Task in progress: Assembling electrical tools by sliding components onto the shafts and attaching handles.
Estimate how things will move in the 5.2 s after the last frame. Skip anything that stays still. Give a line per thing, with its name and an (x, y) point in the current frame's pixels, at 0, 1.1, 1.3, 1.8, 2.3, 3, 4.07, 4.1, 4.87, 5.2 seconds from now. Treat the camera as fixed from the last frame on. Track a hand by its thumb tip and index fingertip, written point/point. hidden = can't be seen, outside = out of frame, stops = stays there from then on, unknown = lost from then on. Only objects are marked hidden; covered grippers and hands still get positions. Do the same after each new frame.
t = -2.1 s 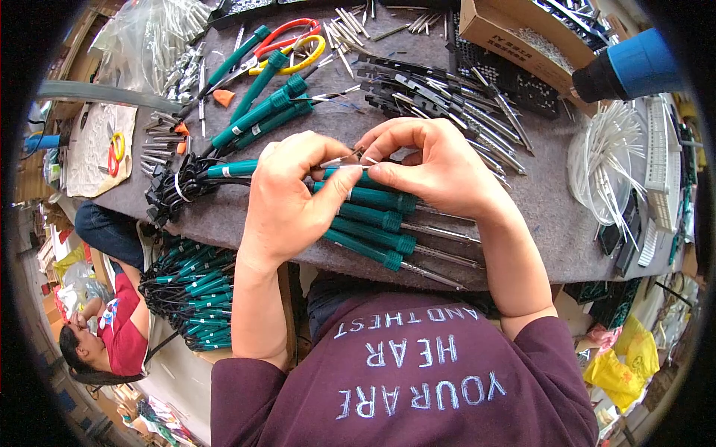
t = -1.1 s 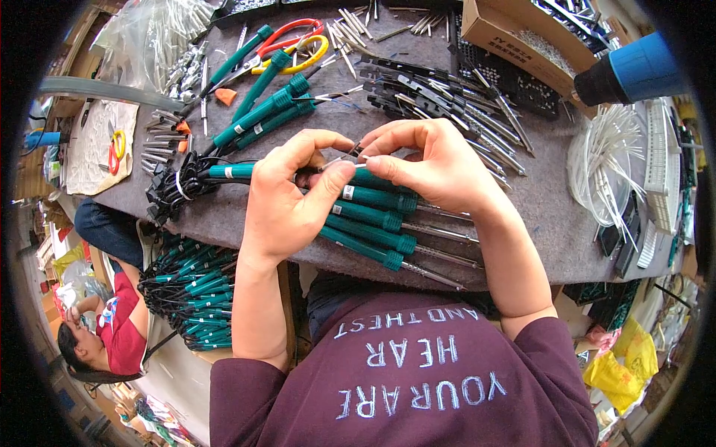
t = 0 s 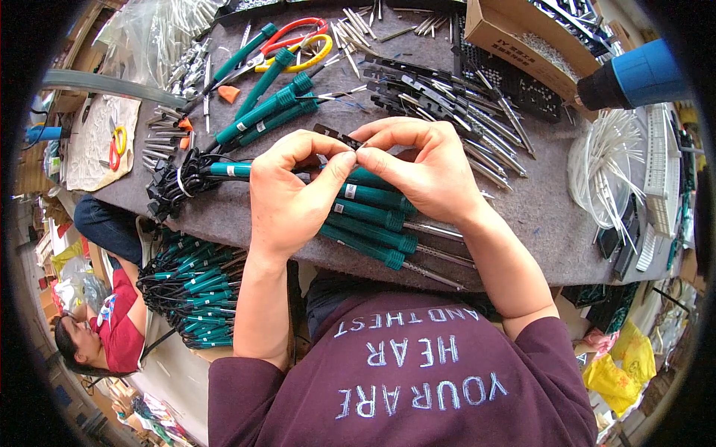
heating element with black holder and metal shaft: (347, 140) (364, 134) (353, 126) (369, 145) (385, 154) (388, 156) (391, 156) stops
left hand: (350, 159)/(346, 152) (345, 150)/(343, 151) (346, 152)/(344, 153) (349, 150)/(345, 144) (348, 150)/(343, 146) (352, 154)/(348, 148) (348, 158)/(351, 158) (350, 158)/(351, 157) (340, 162)/(334, 160) (359, 154)/(348, 155)
right hand: (362, 157)/(359, 153) (370, 150)/(371, 137) (368, 156)/(368, 143) (362, 166)/(369, 151) (369, 155)/(366, 143) (371, 155)/(375, 146) (372, 170)/(375, 154) (372, 168)/(375, 154) (379, 163)/(383, 150) (379, 165)/(383, 155)

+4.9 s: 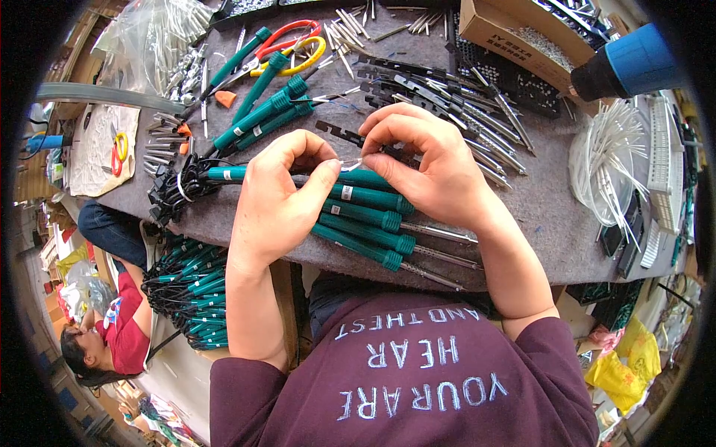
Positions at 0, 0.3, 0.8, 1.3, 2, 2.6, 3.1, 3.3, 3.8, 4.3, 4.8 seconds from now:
heating element with black holder and metal shaft: (389, 152) (389, 155) (357, 145) (356, 141) (356, 135) (355, 134) (370, 159) (370, 163) (365, 162) (361, 159) (358, 182)
left hand: (334, 165)/(328, 163) (353, 156)/(342, 158) (345, 164)/(340, 162) (347, 147)/(341, 158) (351, 161)/(344, 154) (354, 155)/(347, 158) (345, 160)/(337, 159) (348, 164)/(339, 161) (350, 167)/(340, 162) (351, 161)/(340, 149) (329, 174)/(329, 171)
right hand: (373, 164)/(376, 152) (373, 167)/(377, 157) (371, 161)/(374, 154) (369, 158)/(372, 151) (378, 153)/(381, 148) (380, 161)/(380, 154) (378, 175)/(365, 159) (377, 175)/(369, 162) (380, 170)/(376, 163) (374, 171)/(377, 162) (374, 188)/(379, 176)

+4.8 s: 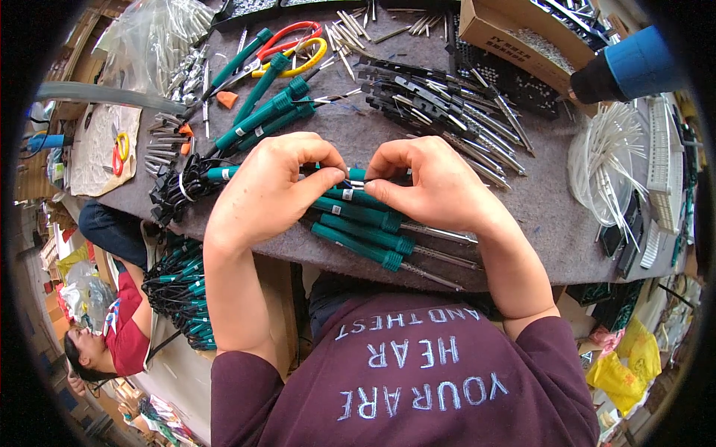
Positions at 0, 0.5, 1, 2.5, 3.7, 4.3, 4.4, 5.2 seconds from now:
heating element with black holder and metal shaft: (358, 183) (347, 194) (342, 153) (422, 166) (428, 159) (443, 173) stops
green soldering iron handle with cord: (228, 173) (347, 177) (343, 168) (367, 162) (382, 155) (383, 163) (358, 168) (358, 168)
heating element with black holder and metal shaft: hidden hidden hidden hidden hidden hidden (460, 124) (379, 122)
left hand: (330, 175)/(330, 172) (326, 190)/(331, 185) (327, 164)/(327, 159) (364, 175)/(371, 150) (384, 166)/(387, 143) (405, 151)/(394, 142) (403, 133)/(396, 122) (364, 115)/(355, 118)
right hand: (374, 189)/(379, 177) (362, 202)/(363, 192) (367, 166)/(372, 162) (424, 176)/(412, 146) (442, 165)/(446, 151) (484, 135)/(494, 113) (484, 138)/(493, 115) (389, 148)/(376, 120)

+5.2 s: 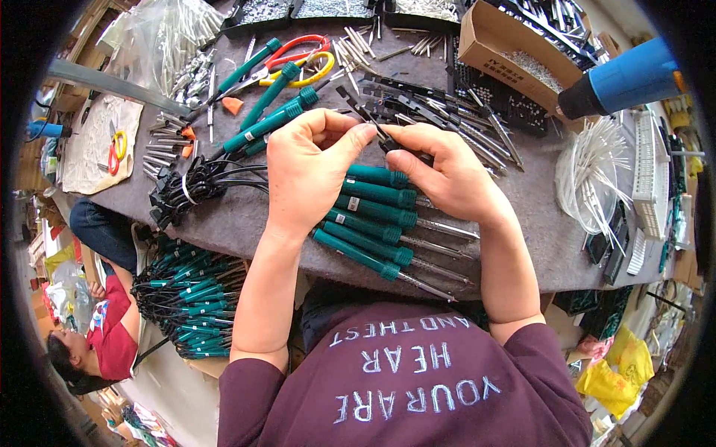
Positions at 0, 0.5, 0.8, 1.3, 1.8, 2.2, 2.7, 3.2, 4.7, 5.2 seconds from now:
heating element with black holder and metal shaft: (383, 136) (387, 141) (387, 143) (388, 136) (435, 125) (436, 138) (340, 139) (334, 148) (331, 149) (337, 144)
green soldering iron handle with cord: (270, 123) (270, 123) (270, 123) (270, 123) (270, 123) (274, 127) (240, 165) stops
left hand: (369, 129)/(361, 131) (358, 119)/(355, 126) (356, 121)/(354, 129) (380, 135)/(374, 134) (343, 104)/(342, 93) (325, 120)/(321, 113) (313, 171)/(317, 156) (318, 169)/(319, 157) (327, 164)/(323, 161) (328, 168)/(323, 168)
right hand: (391, 161)/(380, 135) (393, 163)/(381, 127) (393, 163)/(382, 129) (382, 153)/(381, 133) (430, 113)/(422, 115) (426, 114)/(414, 116) (345, 155)/(345, 153) (339, 163)/(338, 157) (338, 163)/(336, 159) (343, 169)/(344, 162)

